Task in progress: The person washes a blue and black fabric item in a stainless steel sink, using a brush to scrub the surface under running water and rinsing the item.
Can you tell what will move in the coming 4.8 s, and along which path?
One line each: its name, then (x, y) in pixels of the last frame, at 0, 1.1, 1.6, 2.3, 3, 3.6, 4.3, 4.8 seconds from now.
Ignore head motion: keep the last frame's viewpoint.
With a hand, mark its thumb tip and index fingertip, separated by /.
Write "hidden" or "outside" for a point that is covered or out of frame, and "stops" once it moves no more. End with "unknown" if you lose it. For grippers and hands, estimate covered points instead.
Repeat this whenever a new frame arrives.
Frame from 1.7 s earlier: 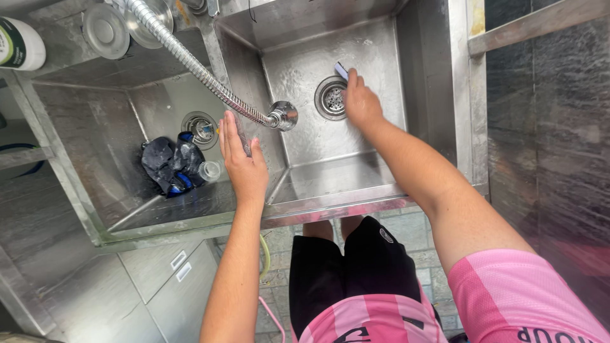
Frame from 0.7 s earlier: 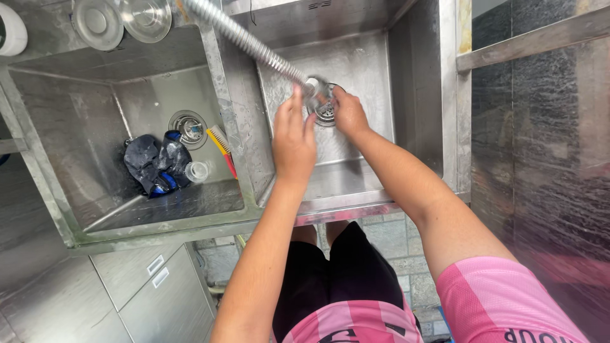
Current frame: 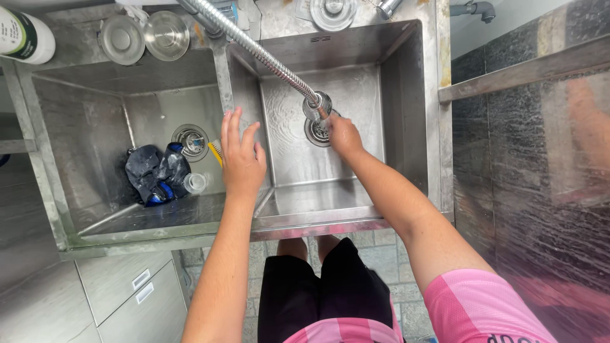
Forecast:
light blue toothbrush: (327, 122) (329, 116) (351, 137) (316, 121) (336, 106) (315, 117) (331, 110) (335, 132)
left hand: (257, 143)/(259, 125) (250, 146)/(256, 138) (249, 146)/(257, 140) (251, 144)/(259, 141) (252, 141)/(258, 138) (251, 143)/(259, 139) (251, 142)/(258, 138) (265, 137)/(265, 122)
right hand: (332, 127)/(328, 125) (333, 127)/(327, 123) (357, 140)/(348, 136) (326, 129)/(320, 125) (348, 118)/(340, 111) (326, 126)/(320, 123) (339, 117)/(335, 112) (344, 138)/(338, 130)

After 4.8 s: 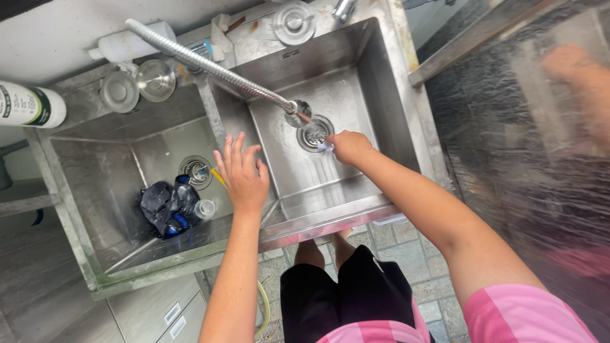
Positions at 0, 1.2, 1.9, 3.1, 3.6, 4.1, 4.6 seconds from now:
light blue toothbrush: (327, 146) (354, 170) (361, 167) (98, 185) (276, 157) (317, 178) (241, 200)
flexible chrome faucet with spray head: (225, 75) (203, 107) (120, 139) (17, 175) (47, 164) stops
black and blue fabric item: (164, 204) (164, 204) (164, 204) (164, 204) (169, 201) (196, 200) (203, 200)
left hand: (260, 160)/(257, 147) (291, 146)/(286, 140) (160, 257)/(151, 244) unknown
right hand: (336, 150)/(329, 144) (364, 178)/(364, 172) (373, 179)/(373, 168) (112, 198)/(121, 192) (286, 166)/(281, 157) (331, 180)/(319, 173) (70, 313)/(120, 284)

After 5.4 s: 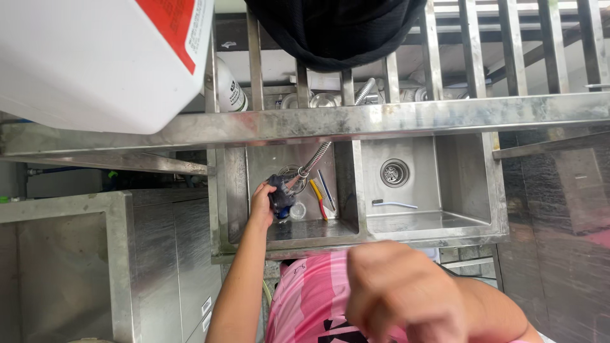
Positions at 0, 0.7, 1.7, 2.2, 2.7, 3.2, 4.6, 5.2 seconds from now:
black and blue fabric item: (280, 193) (296, 209) (298, 194) (303, 189) (292, 180) (296, 184) (284, 178) (287, 181)
left hand: (273, 188)/(274, 182) (283, 199)/(286, 196) (285, 176)/(293, 177) (287, 180)/(290, 173) (297, 193)/(289, 178) (288, 178)/(292, 173) (266, 161)/(273, 160) (273, 170)/(276, 163)
right hand: (390, 334)/(388, 322) (304, 180)/(293, 181) (305, 153)/(302, 155) (311, 136)/(305, 141) (308, 168)/(290, 174) (297, 172)/(288, 178) (293, 189)/(293, 187) (294, 174)/(286, 178)

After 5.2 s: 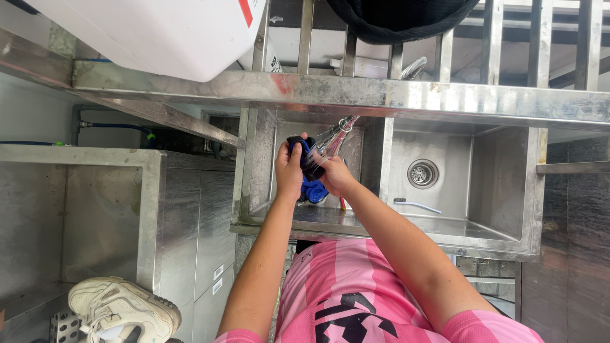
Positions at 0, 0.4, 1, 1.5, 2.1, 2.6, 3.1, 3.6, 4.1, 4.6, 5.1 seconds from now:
black and blue fabric item: (308, 159) (309, 156) (306, 165) (321, 171) (313, 160) (306, 162) (317, 172) (317, 167) (317, 165) (321, 161) (316, 174)
left hand: (297, 143)/(301, 137) (300, 139)/(300, 144) (291, 154)/(294, 155) (296, 151)/(304, 151) (303, 158)/(304, 152) (305, 160)/(304, 147) (312, 159)/(310, 149) (302, 148)/(309, 147) (307, 145)/(318, 146) (296, 143)/(295, 137) (304, 147)/(321, 153)
right hand: (316, 151)/(308, 154) (320, 150)/(310, 152) (328, 143)/(317, 150) (330, 147)/(326, 145) (323, 160)/(322, 148) (320, 155)/(303, 159) (328, 150)/(323, 148) (319, 155)/(317, 152) (321, 160)/(320, 151) (342, 158)/(333, 152) (321, 169)/(319, 160)

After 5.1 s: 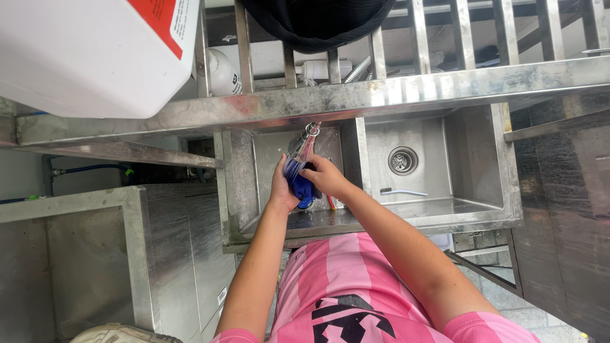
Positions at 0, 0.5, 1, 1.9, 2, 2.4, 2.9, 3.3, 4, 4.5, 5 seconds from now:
black and blue fabric item: (299, 178) (298, 170) (302, 177) (299, 170) (304, 167) (297, 166) (295, 169) (296, 165) (296, 168) (300, 170) (310, 179)
left hand: (283, 155)/(300, 157) (281, 154)/(282, 152) (304, 163)/(288, 153) (283, 149)/(285, 147) (304, 158)/(297, 151) (295, 152)/(291, 154) (282, 145)/(283, 145) (282, 147)/(286, 139) (286, 148)/(290, 147) (280, 153)/(294, 156) (295, 157)/(313, 164)
right hand: (303, 173)/(299, 164) (312, 155)/(295, 162) (297, 158)/(292, 160) (300, 149)/(283, 157) (301, 146)/(283, 157) (301, 157)/(285, 156) (298, 159)/(293, 155) (305, 151)/(291, 157) (298, 161)/(294, 161) (297, 162)/(303, 150) (301, 152)/(300, 146)

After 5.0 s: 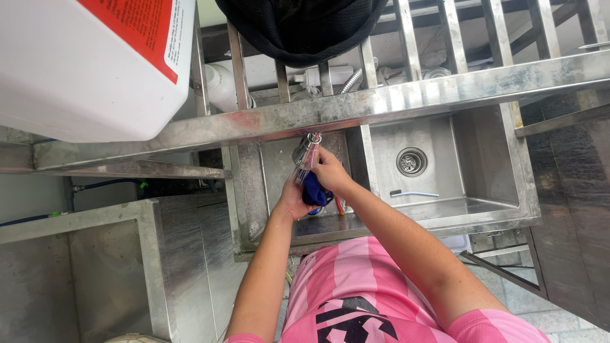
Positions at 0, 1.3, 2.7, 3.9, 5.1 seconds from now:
black and blue fabric item: (314, 189) (303, 183) (308, 188) (305, 184) (292, 173)
left hand: (298, 167)/(316, 173) (281, 153)/(292, 152) (291, 161)/(296, 159) (284, 162)/(292, 165) (256, 173)/(269, 174)
right hand: (303, 163)/(303, 157) (315, 169)/(296, 181) (309, 162)/(296, 165) (311, 165)/(301, 162) (302, 163)/(297, 163)

